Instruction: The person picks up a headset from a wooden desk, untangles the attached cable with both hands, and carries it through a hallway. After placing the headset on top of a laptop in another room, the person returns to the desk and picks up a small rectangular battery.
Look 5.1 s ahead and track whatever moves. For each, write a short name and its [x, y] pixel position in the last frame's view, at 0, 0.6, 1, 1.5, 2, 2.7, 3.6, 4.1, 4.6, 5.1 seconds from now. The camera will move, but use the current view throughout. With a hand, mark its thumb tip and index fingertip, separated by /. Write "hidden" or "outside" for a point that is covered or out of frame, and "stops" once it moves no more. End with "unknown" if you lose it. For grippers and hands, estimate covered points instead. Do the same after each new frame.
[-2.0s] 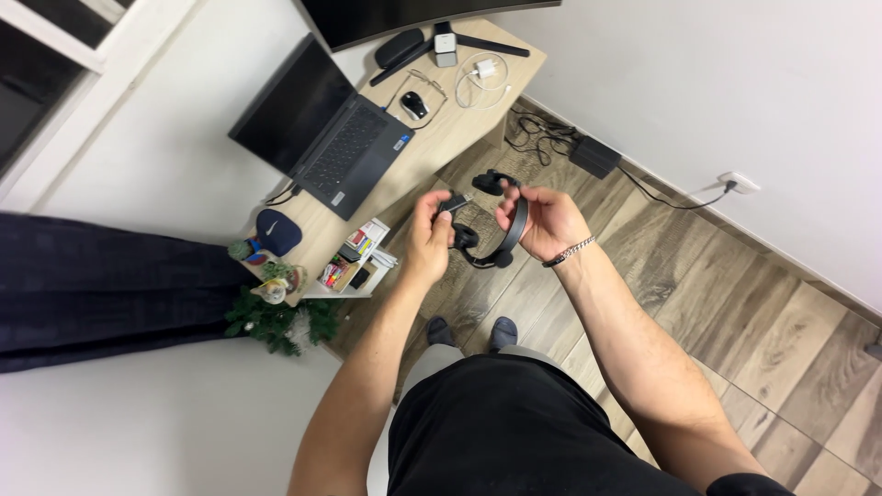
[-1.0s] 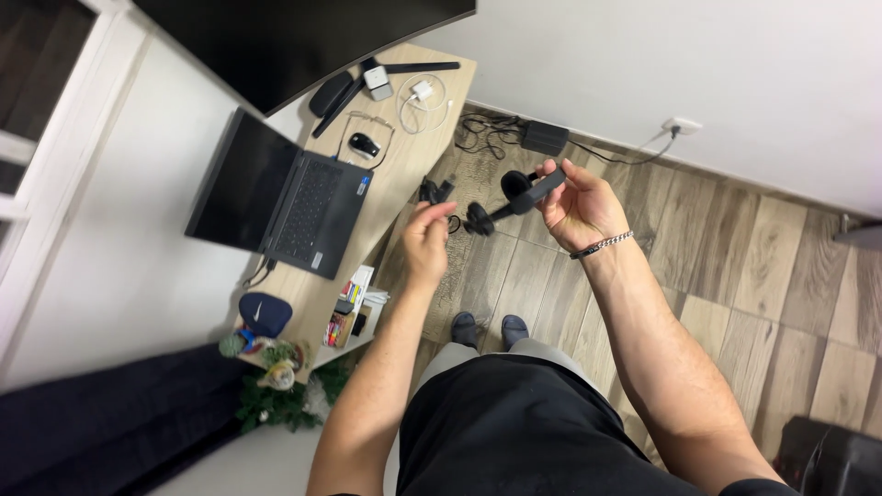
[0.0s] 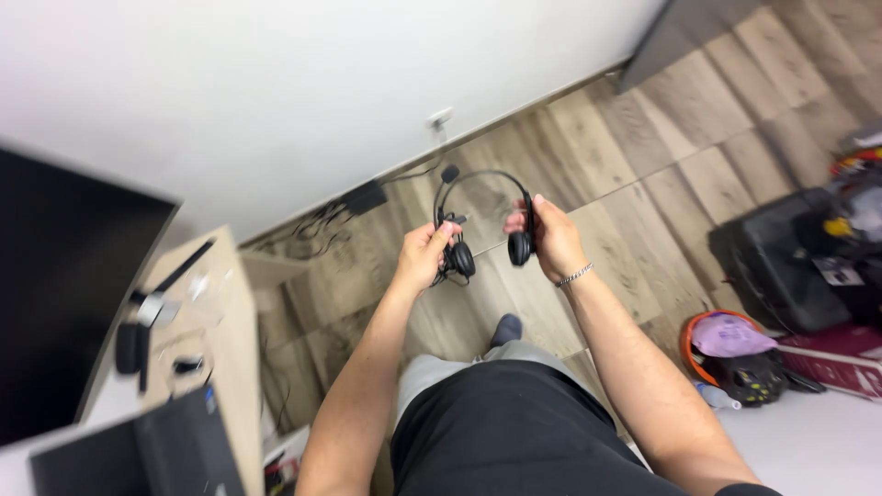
black wired headset: [484, 229] [649, 152] [732, 69] [864, 1] outside outside outside outside outside outside
left hand: [448, 225]/[457, 229] [625, 133]/[623, 141] [721, 26]/[718, 43] outside outside outside outside outside outside outside
right hand: [535, 198]/[516, 204] [714, 144]/[694, 148] [789, 79]/[770, 79] outside outside outside outside outside outside outside

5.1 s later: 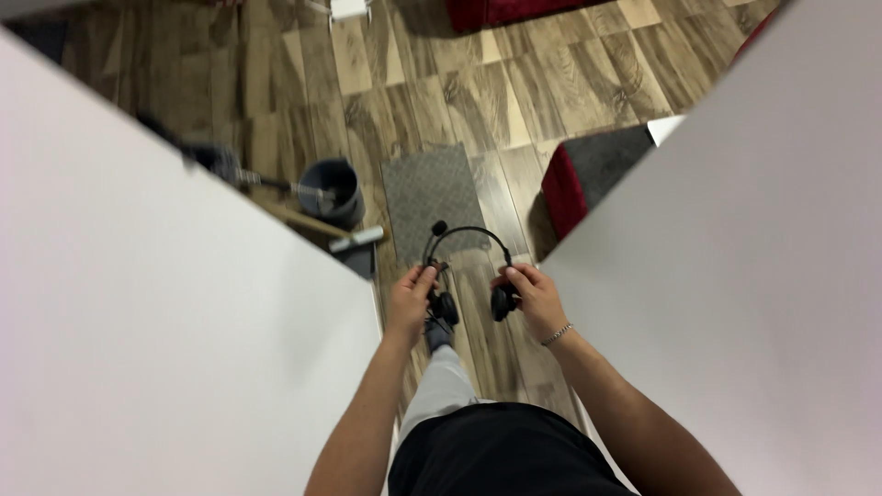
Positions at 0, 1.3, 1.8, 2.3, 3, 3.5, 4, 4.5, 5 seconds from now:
black wired headset: [467, 276] [551, 11] [616, 6] [659, 38] [705, 109] [688, 147] [669, 151] [675, 143] [673, 145]
left hand: [432, 269]/[439, 272] outside outside [652, 26]/[660, 30] [680, 85]/[684, 88] [664, 133]/[667, 137] [649, 143]/[651, 141] [662, 132]/[656, 134] [650, 140]/[645, 141]
right hand: [506, 269]/[499, 270] [585, 21]/[581, 24] [637, 28]/[634, 28] [667, 56]/[666, 58] [707, 133]/[703, 136] [693, 163]/[689, 164] [678, 169]/[674, 168] [673, 164]/[671, 174] [672, 154]/[676, 165]

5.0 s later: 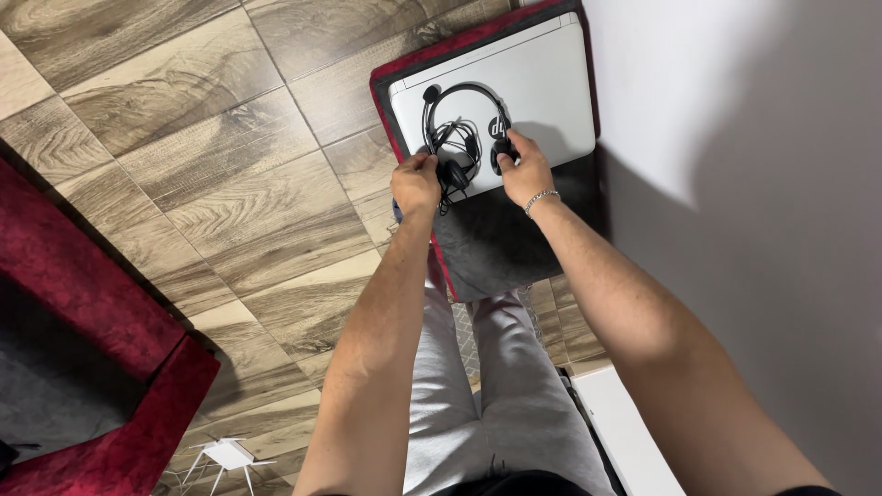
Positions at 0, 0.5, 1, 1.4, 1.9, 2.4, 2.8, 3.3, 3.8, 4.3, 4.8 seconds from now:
left hand: [434, 158]/[429, 158] [431, 185]/[439, 189] [453, 291]/[461, 293] [470, 420]/[477, 423] outside outside outside outside outside outside outside
right hand: [501, 155]/[509, 132] [537, 186]/[534, 178] [647, 311]/[637, 299] [723, 469]/[714, 448] outside outside outside outside outside outside outside

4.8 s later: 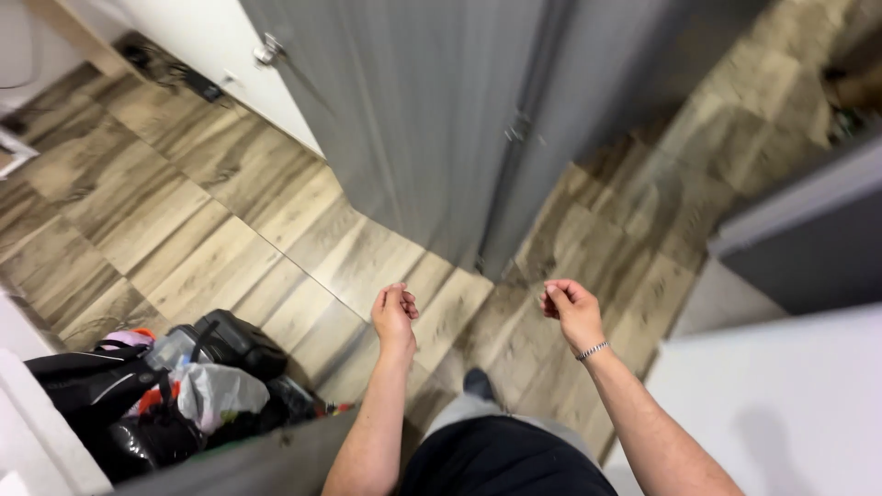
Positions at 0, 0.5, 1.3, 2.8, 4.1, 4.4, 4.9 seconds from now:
left hand: [400, 287]/[405, 286] [306, 222]/[311, 223] [145, 200]/[152, 197] outside outside outside outside
right hand: [550, 289]/[546, 286] [434, 172]/[430, 172] [235, 106]/[233, 110] outside outside outside outside

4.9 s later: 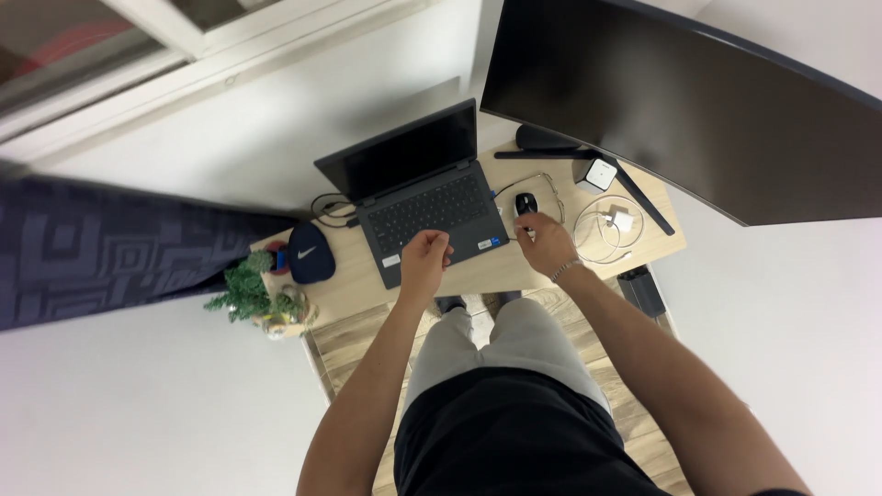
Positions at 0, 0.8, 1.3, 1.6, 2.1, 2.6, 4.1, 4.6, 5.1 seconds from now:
black glasses case with tan lining: [543, 139] [520, 144] [487, 158] [470, 182] [464, 204] [452, 223] [354, 267] stops
small light gray cleaning cloth: hidden hidden hidden hidden hidden hidden [327, 296] [334, 283] [423, 227]
left hand: [444, 238]/[450, 239] [451, 231]/[455, 234] [449, 219]/[455, 221] [470, 195]/[448, 186] [438, 210]/[443, 195] [435, 204]/[442, 190] [327, 308]/[328, 306] [338, 291]/[337, 286] [422, 241]/[421, 237]
right hand: [519, 228]/[514, 220] [531, 143]/[526, 128] [496, 171]/[490, 139] [469, 180]/[471, 168] [471, 199]/[469, 187] [458, 218]/[469, 203] [351, 265]/[366, 245] [375, 257]/[386, 244] [486, 246]/[487, 244]

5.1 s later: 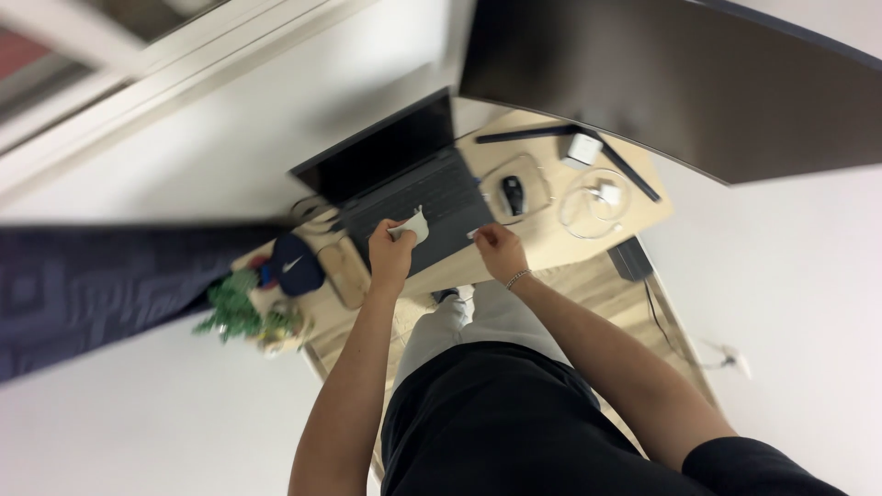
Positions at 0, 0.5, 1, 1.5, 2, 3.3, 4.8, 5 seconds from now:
clear-framed eyeglasses: [537, 182] [537, 182] [537, 182] [541, 187] [536, 189] [499, 211] [505, 345] [487, 358]
small light gray cleaning cloth: [412, 226] [468, 216] [469, 220] [469, 215] [469, 184] [474, 179] [503, 303] [483, 314]
left hand: [412, 241]/[411, 237] [461, 229]/[458, 226] [466, 233]/[464, 227] [469, 222]/[462, 218] [481, 185]/[470, 181] [470, 175]/[465, 178] [506, 312]/[489, 296] [487, 325]/[472, 313]
right hand: [478, 236]/[477, 234] [529, 229]/[530, 225] [533, 223]/[532, 206] [540, 227]/[533, 224] [540, 229]/[535, 228] [515, 247]/[514, 243] [502, 353]/[491, 356] [490, 368]/[479, 373]

